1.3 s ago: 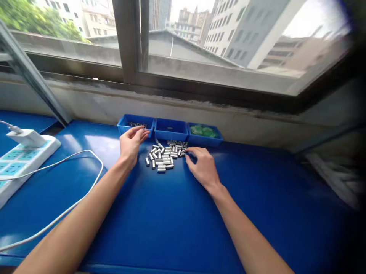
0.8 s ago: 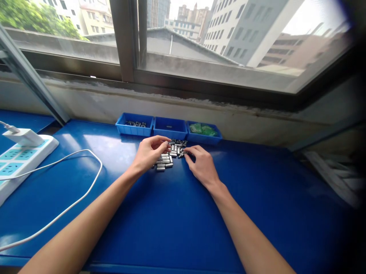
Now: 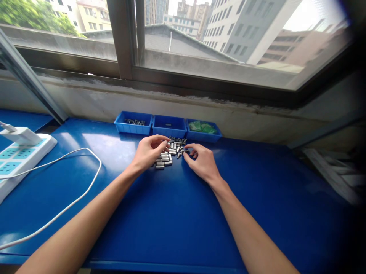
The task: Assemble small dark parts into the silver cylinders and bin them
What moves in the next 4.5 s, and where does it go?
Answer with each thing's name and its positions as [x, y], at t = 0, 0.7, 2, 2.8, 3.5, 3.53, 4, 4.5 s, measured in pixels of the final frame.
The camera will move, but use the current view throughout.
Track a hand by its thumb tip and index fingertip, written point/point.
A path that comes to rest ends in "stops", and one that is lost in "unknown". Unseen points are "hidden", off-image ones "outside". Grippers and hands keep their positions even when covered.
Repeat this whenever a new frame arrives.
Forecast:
small dark metal part: [185, 151] [189, 145] [148, 126] hidden hidden hidden hidden hidden
left hand: [170, 142]/[171, 140] [171, 143]/[172, 141] [151, 125]/[146, 125] [163, 136]/[164, 136] [174, 148]/[177, 144] [174, 148]/[178, 144] [179, 153]/[183, 146] [180, 154]/[183, 148]
right hand: [186, 153]/[183, 149] [188, 146]/[190, 142] [188, 145]/[188, 147] [185, 155]/[180, 151] [183, 151]/[185, 145] stops

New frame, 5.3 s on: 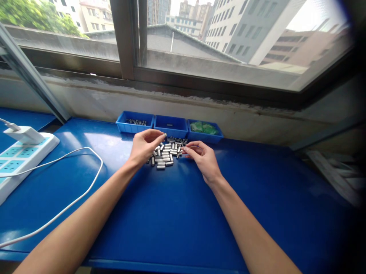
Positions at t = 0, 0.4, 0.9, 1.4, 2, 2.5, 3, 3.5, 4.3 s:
small dark metal part: [165, 135] [137, 122] hidden hidden hidden hidden hidden hidden hidden
small dark metal part: hidden hidden hidden [181, 153] [181, 153] [183, 152] [184, 146] [179, 150] [180, 151]
left hand: [167, 136]/[165, 136] [139, 121]/[135, 121] [160, 131]/[159, 131] [167, 136]/[165, 136] [166, 137]/[165, 136] [166, 137]/[165, 136] [179, 150]/[180, 143] [183, 154]/[181, 152] [183, 156]/[180, 154]
right hand: [184, 147]/[186, 147] [189, 153]/[186, 148] [185, 155]/[182, 150] [183, 154]/[180, 152] [183, 155]/[181, 153] [184, 152]/[183, 152] [187, 146]/[188, 145] [181, 150]/[183, 150] [184, 147]/[181, 149]

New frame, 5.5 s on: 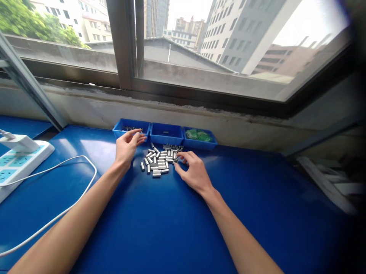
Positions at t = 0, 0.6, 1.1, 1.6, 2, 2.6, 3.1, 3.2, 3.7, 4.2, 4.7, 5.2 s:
small dark metal part: hidden [174, 163] [176, 164] [176, 155] [181, 154] [172, 159] [135, 131] hidden hidden hidden hidden hidden
left hand: [141, 131]/[142, 130] [165, 153]/[166, 151] [164, 151]/[165, 150] [164, 150]/[165, 149] [168, 153]/[170, 153] [175, 162]/[174, 162] [135, 129]/[134, 129] [134, 128]/[134, 129] [159, 142]/[162, 145] [162, 143]/[164, 147] [165, 145]/[167, 148] [172, 153]/[173, 151]
right hand: [178, 163]/[175, 156] [175, 164]/[174, 162] [176, 167]/[175, 166] [177, 156]/[176, 157] [182, 151]/[179, 153] [173, 157]/[179, 156] [182, 156]/[183, 157] [181, 157]/[181, 157] [179, 162]/[175, 159] [179, 164]/[176, 162] [182, 154]/[183, 151] [179, 157]/[183, 149]

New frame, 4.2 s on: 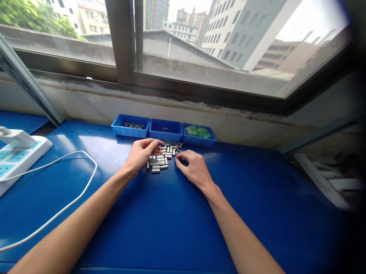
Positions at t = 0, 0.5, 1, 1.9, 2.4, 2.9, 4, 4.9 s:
small dark metal part: [176, 158] [179, 150] [173, 151] [144, 131] hidden hidden hidden hidden
left hand: [162, 139]/[164, 143] [165, 140]/[167, 144] [171, 148]/[173, 147] [147, 130]/[145, 130] [142, 128]/[143, 126] [164, 144]/[167, 143] [175, 156]/[174, 154] [141, 130]/[142, 125]
right hand: [178, 160]/[175, 158] [181, 150]/[183, 147] [178, 153]/[182, 144] [182, 155]/[178, 150] [179, 157]/[176, 155] [178, 154]/[177, 153] [176, 153]/[174, 152] [179, 157]/[174, 154]

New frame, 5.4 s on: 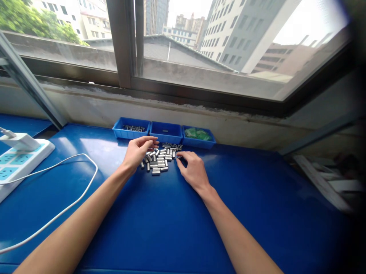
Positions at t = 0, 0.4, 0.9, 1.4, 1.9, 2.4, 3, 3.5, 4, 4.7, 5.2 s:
small dark metal part: [176, 156] [180, 158] [180, 151] [174, 156] [163, 145] hidden hidden hidden hidden hidden hidden
silver cylinder: hidden hidden hidden hidden hidden hidden [163, 168] [166, 166] [172, 161] [174, 134] [170, 132]
left hand: [155, 139]/[158, 139] [157, 141]/[160, 141] [165, 148]/[168, 147] [176, 159]/[177, 154] [166, 145]/[163, 146] [137, 129]/[135, 126] [159, 151]/[162, 149] [159, 157]/[165, 155] [162, 159]/[166, 158] [158, 164]/[160, 166] [156, 158]/[155, 164]
right hand: [179, 159]/[175, 156] [180, 159]/[178, 159] [184, 150]/[185, 148] [177, 154]/[179, 155] [183, 148]/[181, 150] [182, 156]/[179, 150] [165, 173]/[161, 170] [169, 167]/[167, 168] [172, 159]/[173, 158] [174, 133]/[177, 134] [164, 154]/[162, 153]

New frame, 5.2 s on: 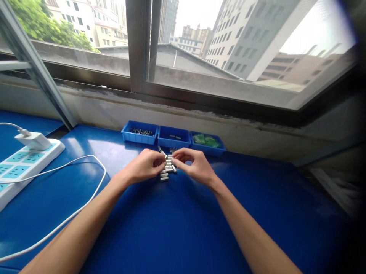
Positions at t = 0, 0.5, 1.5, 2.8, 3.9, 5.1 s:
silver cylinder: [164, 179] [164, 179] [184, 157] [174, 159] hidden hidden
left hand: [165, 164]/[163, 170] [165, 162]/[164, 165] [165, 172]/[167, 174] [174, 164]/[169, 159] [164, 175]/[163, 172] [171, 163]/[170, 153]
right hand: [173, 160]/[171, 159] [167, 180]/[165, 179] [187, 157]/[186, 157] [180, 155]/[176, 156] [186, 142]/[184, 140] [174, 160]/[173, 158]

